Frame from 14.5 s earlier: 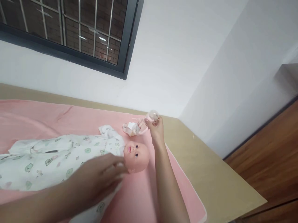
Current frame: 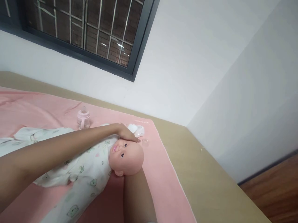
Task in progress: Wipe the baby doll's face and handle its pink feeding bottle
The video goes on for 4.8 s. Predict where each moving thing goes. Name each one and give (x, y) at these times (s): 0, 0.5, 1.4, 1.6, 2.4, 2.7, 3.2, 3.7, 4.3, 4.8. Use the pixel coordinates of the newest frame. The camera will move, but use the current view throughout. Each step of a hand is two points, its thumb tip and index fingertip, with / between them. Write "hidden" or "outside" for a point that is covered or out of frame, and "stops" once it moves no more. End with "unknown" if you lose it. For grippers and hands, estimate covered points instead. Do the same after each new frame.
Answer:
white folded wipe: (133, 128) (133, 128) (133, 128) (133, 128) (131, 130) (118, 130) (109, 136) (111, 148) stops

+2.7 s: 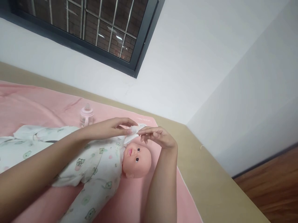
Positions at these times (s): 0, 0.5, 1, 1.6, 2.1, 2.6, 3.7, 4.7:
white folded wipe: (133, 133) (126, 140) (123, 149) (124, 150) (123, 149) (124, 146) (128, 145) (128, 145)
left hand: (133, 130)/(135, 125) (130, 145)/(130, 137) (128, 153)/(125, 153) (127, 152)/(126, 154) (124, 151)/(124, 154) (125, 147)/(126, 150) (130, 145)/(132, 148) (130, 145)/(132, 148)
right hand: (154, 132)/(140, 133) (155, 142)/(138, 140) (147, 133)/(139, 131) (141, 135)/(135, 135) stops

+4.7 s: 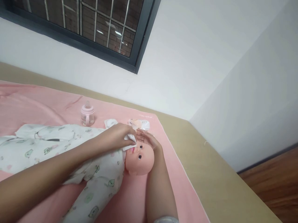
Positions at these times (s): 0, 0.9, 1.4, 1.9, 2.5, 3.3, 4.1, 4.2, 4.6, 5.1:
white folded wipe: (130, 142) (126, 146) (128, 141) (130, 139) (131, 145) (129, 134) (140, 120) (143, 123) (139, 119) (139, 119)
left hand: (132, 143)/(134, 145) (126, 148)/(130, 151) (126, 144)/(131, 146) (129, 141)/(133, 144) (132, 147)/(135, 150) (132, 130)/(133, 127) (124, 114)/(122, 111) (120, 110)/(118, 108) (113, 103)/(110, 101) (105, 99)/(103, 99)
right hand: (142, 132)/(137, 130) (142, 132)/(137, 130) (142, 133)/(138, 133) (141, 133)/(137, 131) (142, 132)/(138, 131) (147, 129)/(142, 133) (148, 116)/(146, 125) (149, 116)/(147, 124) (143, 123)/(140, 120) (142, 126)/(139, 125)

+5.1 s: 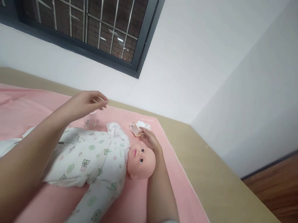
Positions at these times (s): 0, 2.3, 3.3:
pink feeding bottle: (91, 120) (93, 114) (123, 123)
left hand: (108, 104)/(106, 104) (96, 116)/(97, 108) (127, 132)/(133, 111)

